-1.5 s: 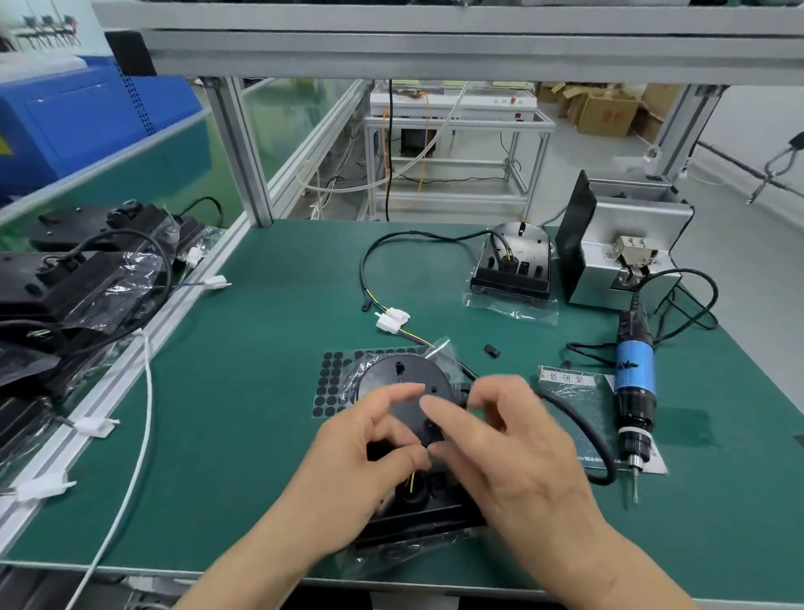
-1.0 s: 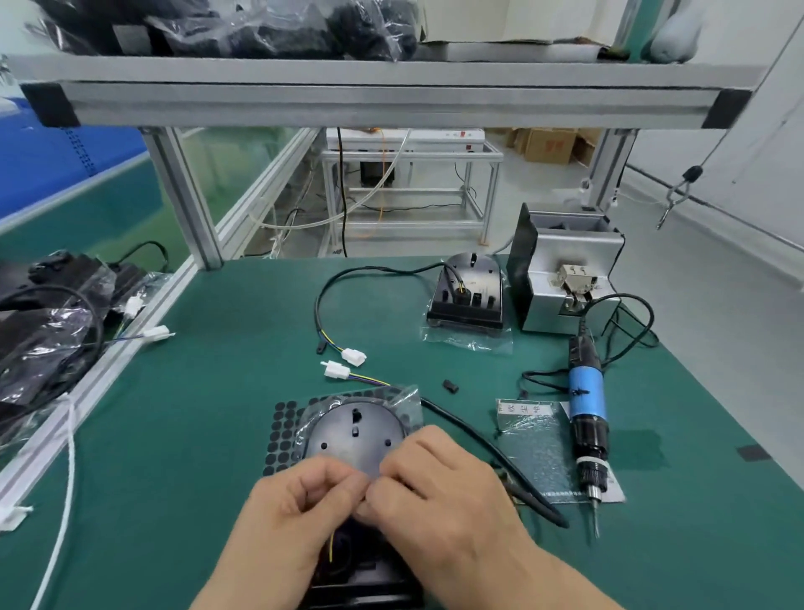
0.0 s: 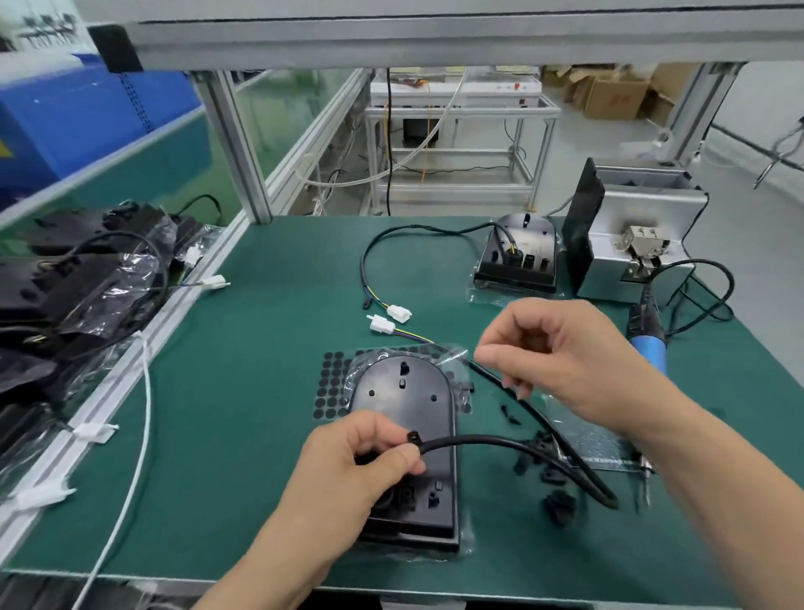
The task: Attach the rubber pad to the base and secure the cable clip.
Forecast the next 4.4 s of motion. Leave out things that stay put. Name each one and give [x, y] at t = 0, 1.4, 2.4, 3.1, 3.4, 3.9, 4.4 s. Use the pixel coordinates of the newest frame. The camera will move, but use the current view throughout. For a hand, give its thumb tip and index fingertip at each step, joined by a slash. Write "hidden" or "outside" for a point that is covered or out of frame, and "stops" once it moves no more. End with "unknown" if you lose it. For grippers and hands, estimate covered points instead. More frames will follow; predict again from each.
black plastic base with cable: [404, 447] [398, 451] [381, 446] [381, 438] [379, 439] [384, 436] [390, 436]
small black cable clip: [415, 440] [411, 448] [403, 485] [407, 480] [404, 479] hidden hidden
small black screw: [475, 358] [404, 438] hidden hidden hidden hidden hidden
left hand: [413, 451]/[413, 453] [418, 457]/[406, 450] [392, 496]/[389, 489] [396, 485]/[386, 487] [393, 486]/[386, 491] [412, 493]/[412, 490] [405, 497]/[414, 487]
right hand: [479, 359]/[489, 362] [407, 432]/[415, 437] [413, 485]/[416, 486] [415, 487]/[421, 488] [414, 488]/[420, 490] [404, 476]/[416, 476] [410, 472]/[423, 485]

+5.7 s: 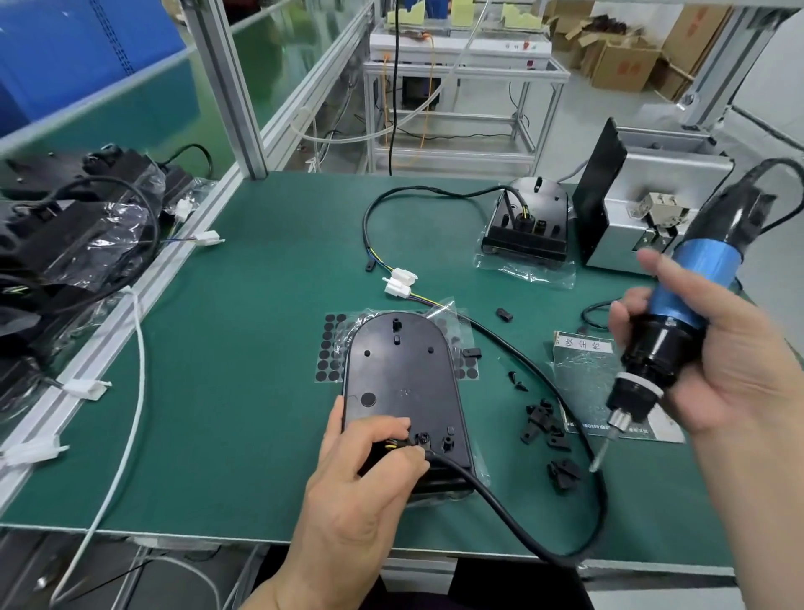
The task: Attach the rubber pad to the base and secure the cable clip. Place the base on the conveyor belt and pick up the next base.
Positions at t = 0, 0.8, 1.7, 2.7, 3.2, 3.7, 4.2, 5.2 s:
black plastic base with cable: [404, 402] [402, 403] [401, 405] [400, 403] [403, 402] [420, 406] [414, 351] outside
blue and black electric screwdriver: [691, 287] [553, 259] [492, 266] [553, 226] [640, 324] [636, 341] stops
small black cable clip: [422, 443] [421, 441] [422, 442] [421, 442] [435, 445] [435, 445] [437, 416] hidden
left hand: [414, 458]/[417, 454] [410, 453]/[410, 455] [410, 454]/[415, 455] [406, 460]/[416, 449] [352, 398]/[322, 374] [403, 399]/[341, 360] [382, 343]/[380, 330] outside
right hand: [650, 261]/[642, 259] [464, 262]/[499, 229] [403, 299]/[428, 263] [448, 250]/[471, 189] [604, 336]/[663, 308] [514, 345]/[528, 350] [446, 249]/[437, 238] outside

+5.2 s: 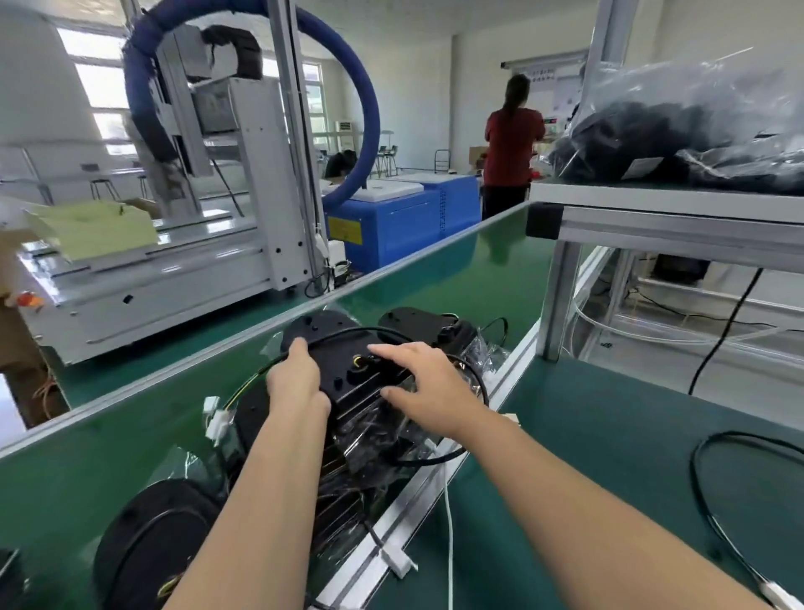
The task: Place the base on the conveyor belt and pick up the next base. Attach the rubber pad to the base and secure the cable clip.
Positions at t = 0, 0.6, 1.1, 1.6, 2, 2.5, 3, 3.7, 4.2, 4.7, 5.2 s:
black plastic base with cable: [345, 371] [393, 413] stops
round black rubber pad: hidden hidden hidden hidden hidden hidden hidden hidden hidden [647, 597] outside
left hand: [304, 334]/[312, 352] [435, 345]/[409, 345] outside outside outside outside outside outside outside outside [656, 607]/outside
right hand: [380, 389]/[371, 340] [505, 397]/[483, 356] outside outside outside outside outside outside outside [650, 605]/[641, 584] outside

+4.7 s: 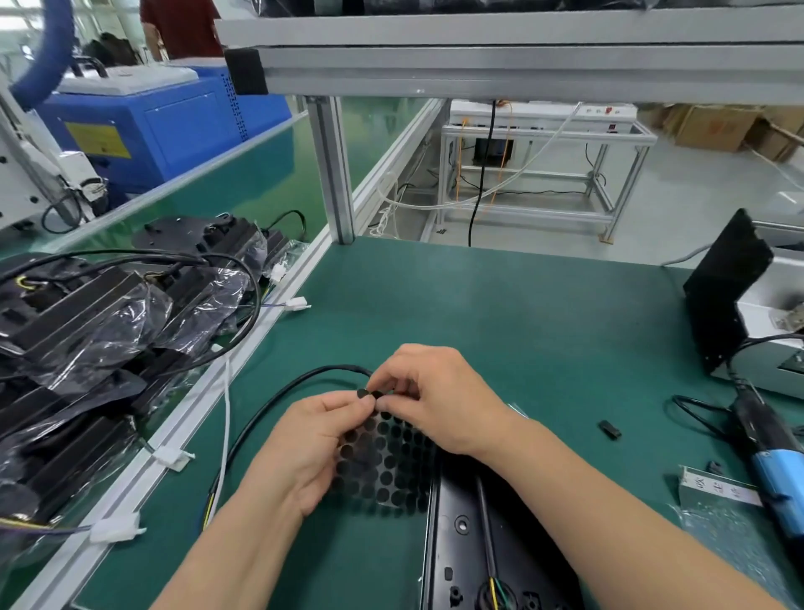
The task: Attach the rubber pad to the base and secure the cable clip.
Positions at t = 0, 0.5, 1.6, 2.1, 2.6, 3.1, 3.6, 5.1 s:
round black rubber pad: [376, 395] [381, 401] [396, 406] [499, 504] [464, 547] [454, 543] stops
left hand: [380, 403]/[383, 410] [381, 399]/[386, 407] [382, 395]/[386, 407] [437, 435]/[480, 440] outside/[425, 560] [423, 536]/[406, 571] [437, 524]/[406, 569] [439, 511]/[409, 560]
right hand: [377, 400]/[371, 388] [389, 402]/[388, 399] [404, 394]/[405, 401] [494, 493]/[497, 506] [459, 513]/[468, 532] [452, 509]/[458, 525] [451, 507]/[455, 516] [458, 505]/[456, 526]

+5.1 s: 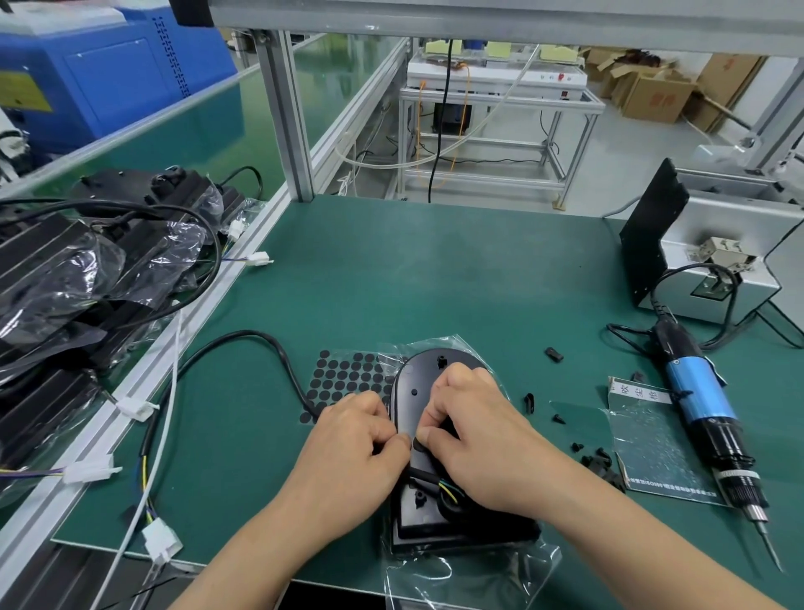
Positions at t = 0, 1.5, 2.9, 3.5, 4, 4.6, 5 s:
black plastic base with cable: [459, 450] [469, 456] [498, 449] [487, 453] [492, 454] [488, 460] [485, 456]
small black cable clip: hidden hidden [533, 435] [517, 431] [507, 445] [464, 436] [481, 443]
left hand: [406, 425]/[381, 467] [394, 382]/[384, 377] [498, 460]/[535, 396] [502, 447]/[543, 412] [517, 458]/[533, 400] [462, 432]/[475, 437] [475, 449]/[498, 429]
right hand: [423, 416]/[421, 434] [470, 385]/[471, 384] [528, 446]/[551, 440] [522, 438]/[536, 432] [518, 434]/[506, 391] [592, 390]/[587, 378] [562, 440]/[561, 434]

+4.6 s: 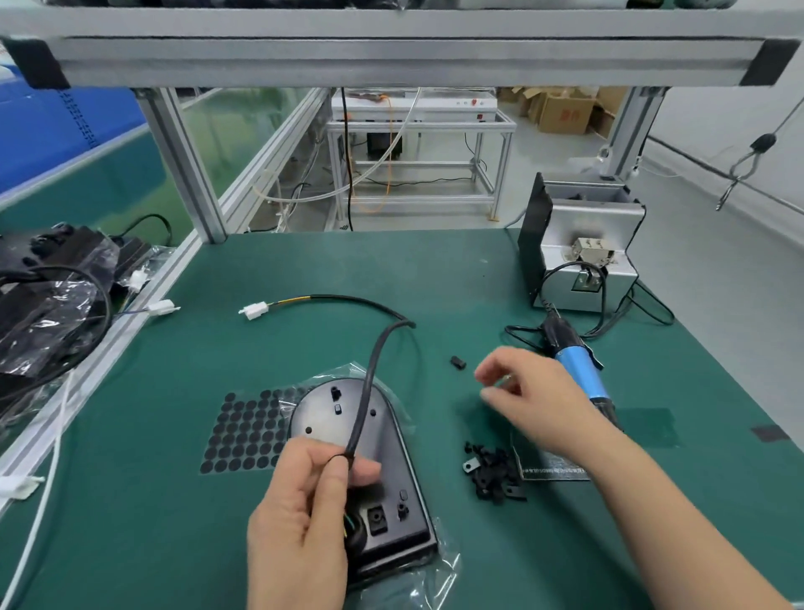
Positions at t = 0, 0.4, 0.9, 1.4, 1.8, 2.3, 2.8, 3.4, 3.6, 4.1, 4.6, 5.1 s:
black plastic base with cable: [362, 478] [359, 474] [355, 478] [355, 479] [354, 478] [355, 477] [354, 476] [349, 479] [354, 480] [348, 481] [342, 478] [339, 475]
small black cable clip: [348, 458] [365, 462] [368, 461] [364, 460] [364, 461] [368, 462] [368, 462] [367, 476] [380, 483] [381, 516] [376, 518] hidden
small black screw: hidden hidden [391, 440] [367, 463] hidden hidden hidden hidden hidden hidden hidden hidden
left hand: [349, 454]/[357, 456] [364, 468]/[377, 445] [368, 469]/[376, 457] [366, 473]/[374, 471] [365, 470]/[376, 467] [366, 470]/[377, 458] [369, 470]/[377, 463] [363, 500]/[368, 460] [380, 540]/[349, 477] [380, 539]/[371, 517] [378, 545]/[360, 527] [388, 524]/[378, 499]
right hand: [484, 391]/[475, 381] [462, 443]/[461, 438] [399, 447]/[399, 444] [373, 467]/[373, 470] [370, 465]/[373, 463] [376, 460]/[376, 462] [378, 459]/[375, 457] [361, 463]/[360, 461] [375, 461]/[377, 464] [386, 516]/[386, 512] [383, 512]/[383, 509] [369, 502]/[373, 505]

